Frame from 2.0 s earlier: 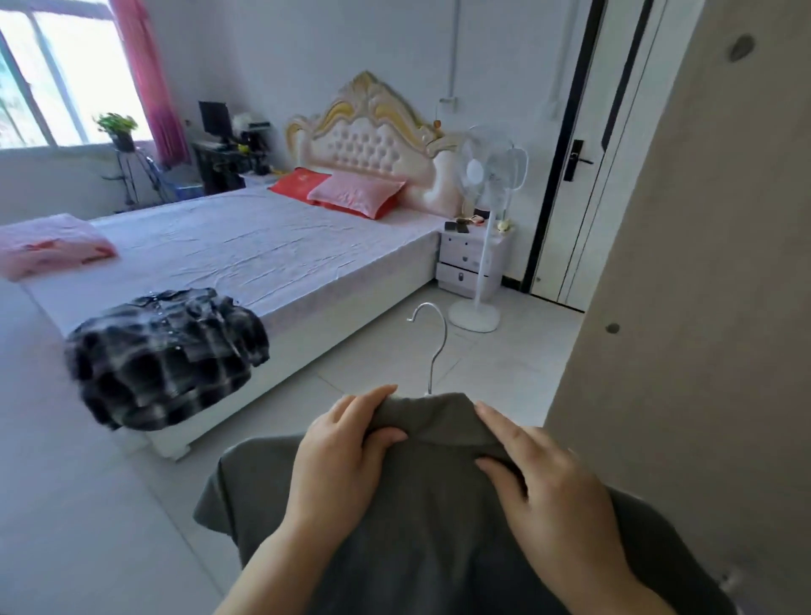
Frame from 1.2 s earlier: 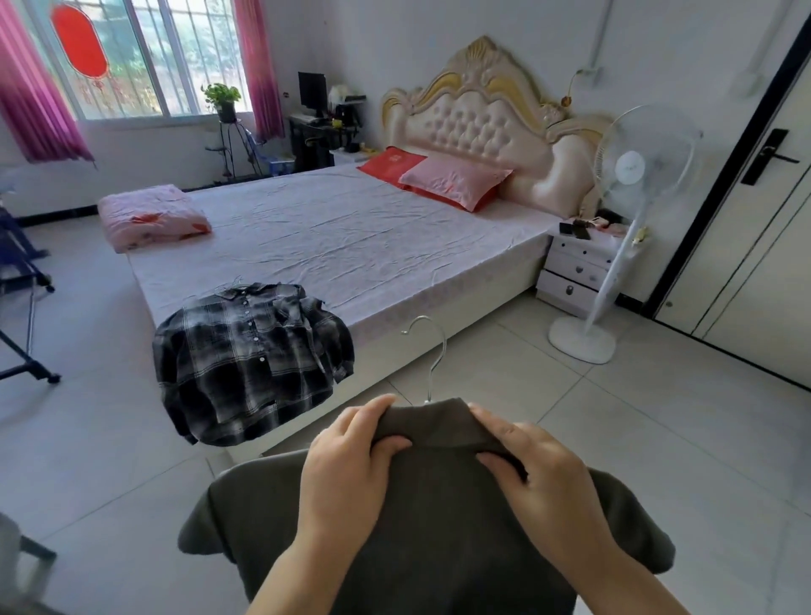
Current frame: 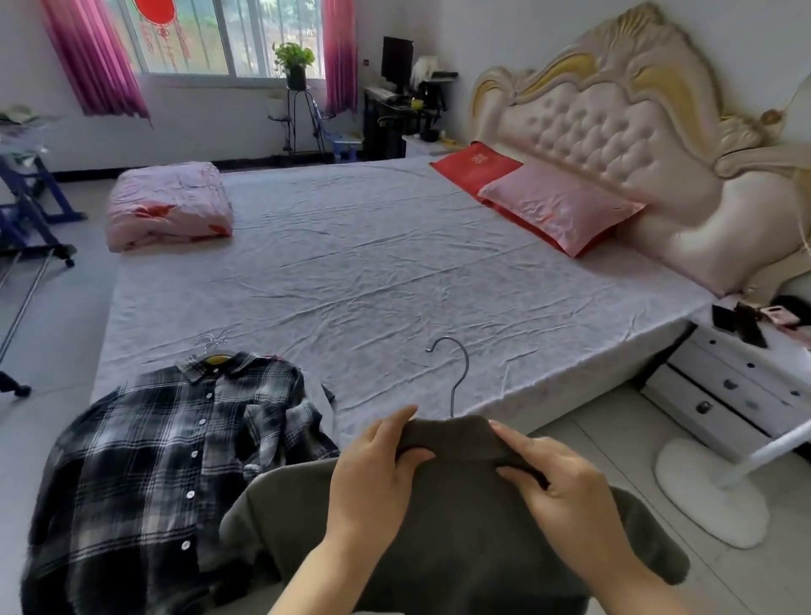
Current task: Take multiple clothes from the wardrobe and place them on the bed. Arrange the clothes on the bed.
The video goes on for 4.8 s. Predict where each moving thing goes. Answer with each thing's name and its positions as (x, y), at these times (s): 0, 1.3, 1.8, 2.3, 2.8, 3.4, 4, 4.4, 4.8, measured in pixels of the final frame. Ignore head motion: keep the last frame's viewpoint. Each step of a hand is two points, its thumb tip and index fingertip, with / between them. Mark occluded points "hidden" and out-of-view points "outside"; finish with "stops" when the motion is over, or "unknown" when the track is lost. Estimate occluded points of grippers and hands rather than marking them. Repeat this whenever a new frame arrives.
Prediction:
olive green shirt on hanger: (456, 545) (429, 354) (405, 368) (396, 365) stops
black and white plaid shirt on hanger: (177, 476) (177, 476) (177, 476) (177, 476) (177, 476) (177, 476) (177, 476) (210, 479) (211, 475)
left hand: (424, 443)/(415, 399) (399, 279)/(390, 270) (363, 302)/(350, 294) (366, 318)/(352, 314) (338, 309)/(323, 306) (249, 334)/(233, 329) (187, 358)/(178, 352) (202, 363)/(195, 357) (197, 359)/(190, 351)
right hand: (498, 477)/(490, 423) (431, 283)/(421, 260) (398, 307)/(390, 294) (402, 316)/(393, 311) (376, 302)/(364, 296) (289, 328)/(282, 321) (231, 349)/(228, 344) (235, 348)/(225, 346) (224, 347)/(221, 343)

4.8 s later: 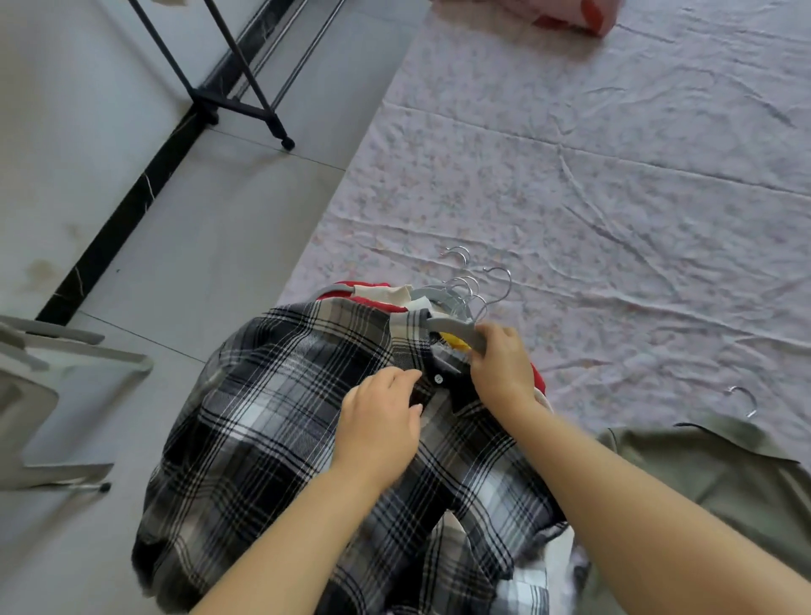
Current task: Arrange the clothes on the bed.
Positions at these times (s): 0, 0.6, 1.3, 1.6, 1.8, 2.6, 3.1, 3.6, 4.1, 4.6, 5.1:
black and white plaid shirt on hanger: (361, 463) (366, 524) outside outside hidden hidden hidden hidden hidden outside outside
left hand: (419, 393)/(419, 357) (426, 497)/(447, 426) unknown
right hand: (473, 347)/(474, 328) (500, 487)/(487, 463) unknown

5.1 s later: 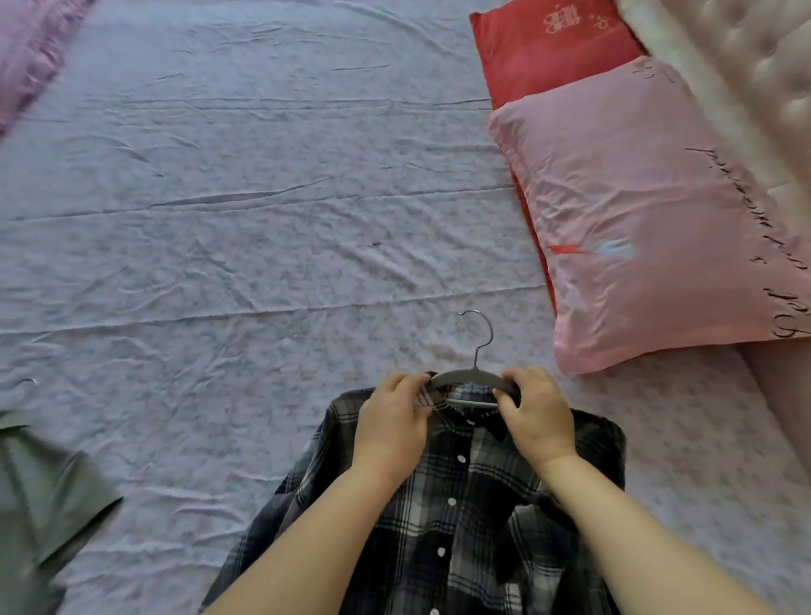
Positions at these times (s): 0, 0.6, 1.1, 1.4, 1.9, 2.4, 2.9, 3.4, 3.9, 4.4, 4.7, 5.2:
black and white plaid shirt on hanger: (450, 514) (504, 516) stops
left hand: (427, 399)/(428, 369) (381, 423)/(374, 385) (223, 523)/(209, 461) outside outside outside outside outside outside outside outside outside
right hand: (498, 388)/(500, 378) (458, 430)/(462, 394) (336, 517)/(341, 456) outside/(156, 543) outside outside outside outside outside outside outside outside

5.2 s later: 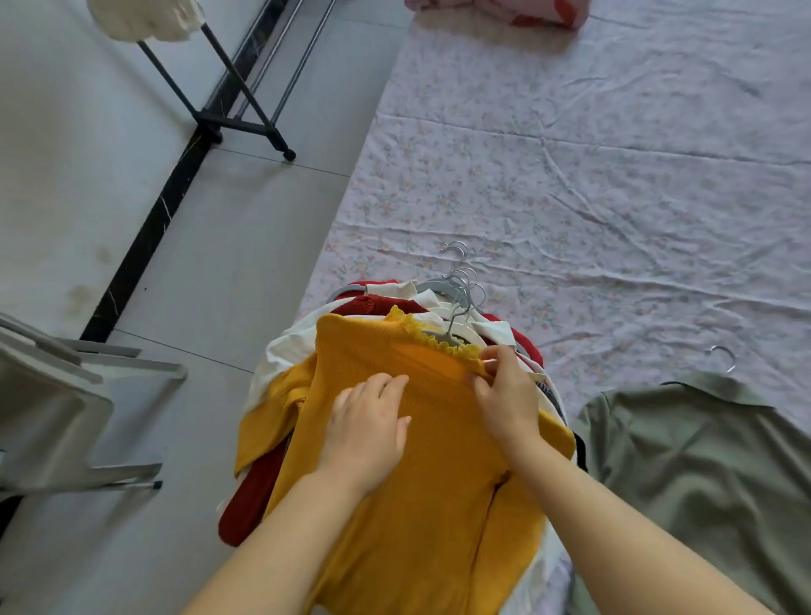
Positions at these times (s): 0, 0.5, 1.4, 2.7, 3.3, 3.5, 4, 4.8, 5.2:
yellow ribbed sweater on hanger: (418, 469) (396, 610) outside outside outside outside outside stops
left hand: (412, 402)/(408, 358) (429, 533)/(433, 446) unknown
right hand: (474, 371)/(476, 355) (494, 589)/(526, 563) unknown

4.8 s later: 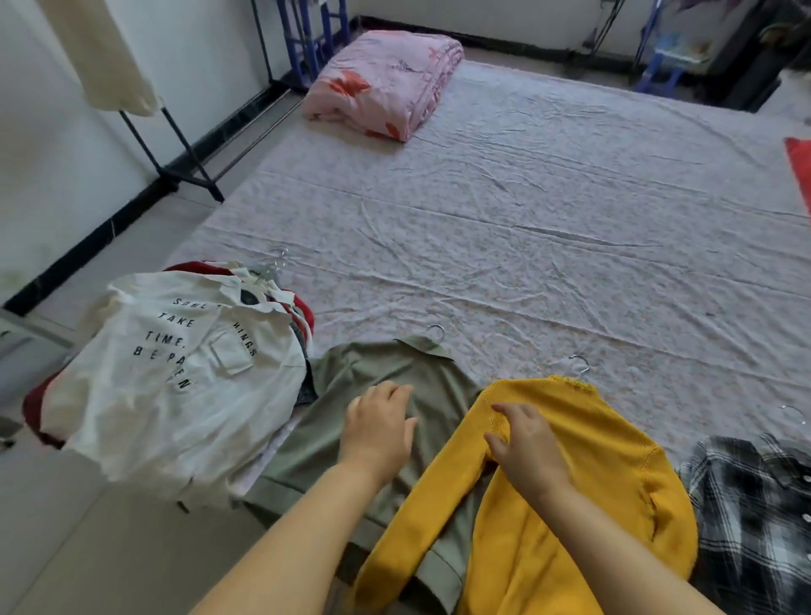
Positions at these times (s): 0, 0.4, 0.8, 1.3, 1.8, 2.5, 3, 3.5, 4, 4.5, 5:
white lettered shirt on hanger: (184, 374) (184, 374) (184, 374) (184, 374) (207, 382) (135, 348) (23, 434) outside outside outside outside
left hand: (416, 407)/(412, 374) (149, 420)/(152, 386) (94, 357)/(99, 333) (163, 302)/(170, 287) (180, 295)/(188, 280) (118, 258)/(122, 226) (26, 373)/(22, 337) outside outside outside outside
right hand: (485, 430)/(492, 400) (244, 427)/(255, 394) (176, 354)/(191, 332) (231, 296)/(238, 291) (256, 296)/(258, 294) (152, 282)/(148, 272) outside outside unknown

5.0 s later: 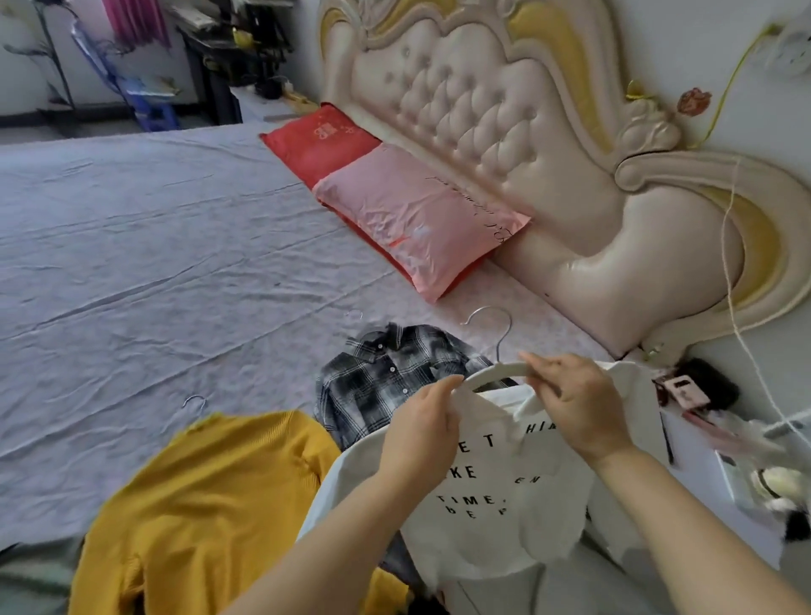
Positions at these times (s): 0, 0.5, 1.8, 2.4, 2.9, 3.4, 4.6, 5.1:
white lettered shirt on hanger: (501, 482) (447, 367) (419, 400) (419, 400) hidden hidden hidden hidden
left hand: (449, 405)/(462, 367) (405, 325)/(400, 299) (337, 369)/(315, 350) outside unknown
right hand: (528, 379)/(523, 351) (440, 300)/(432, 290) (370, 364)/(363, 349) outside outside unknown

